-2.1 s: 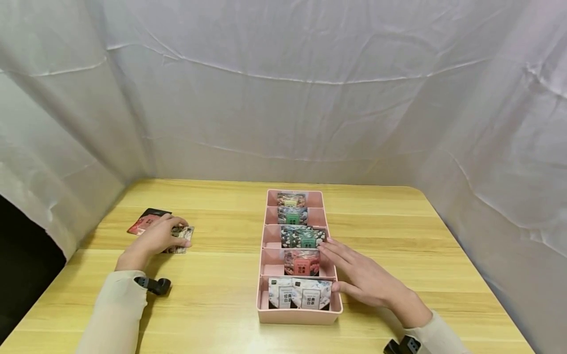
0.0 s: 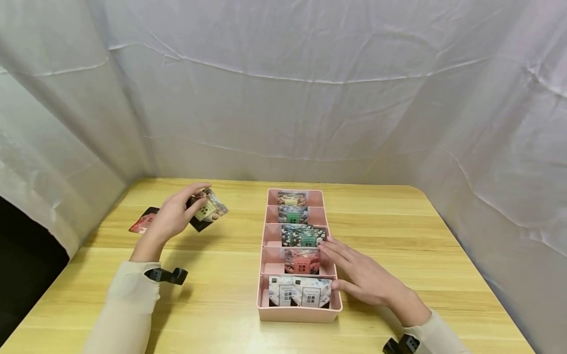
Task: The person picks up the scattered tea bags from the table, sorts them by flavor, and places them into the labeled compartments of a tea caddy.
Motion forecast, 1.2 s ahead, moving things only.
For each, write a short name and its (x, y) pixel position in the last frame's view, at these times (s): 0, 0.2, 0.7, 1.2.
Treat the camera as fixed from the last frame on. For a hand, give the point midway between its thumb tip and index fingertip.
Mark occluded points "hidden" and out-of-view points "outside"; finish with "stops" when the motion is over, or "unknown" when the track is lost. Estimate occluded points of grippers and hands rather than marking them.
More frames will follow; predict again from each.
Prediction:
yellow tea bag packet: (206, 209) (218, 204) (243, 194) (264, 186)
left hand: (210, 192) (222, 188) (246, 182) (265, 173)

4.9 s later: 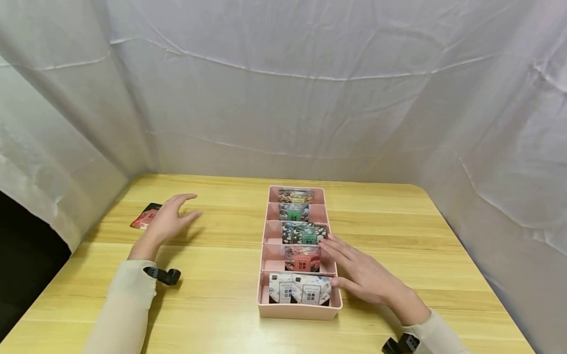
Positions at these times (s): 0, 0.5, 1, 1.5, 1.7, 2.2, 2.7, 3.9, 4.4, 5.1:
red and black tea bag packet: (147, 215) (147, 215) (153, 216) (156, 216) (158, 214) (160, 209) (173, 206) (195, 207) (213, 214) (248, 222)
left hand: (201, 204) (168, 207) (152, 215) (153, 217) (155, 214) (159, 206) (166, 197) (191, 199) (211, 204) (248, 211)

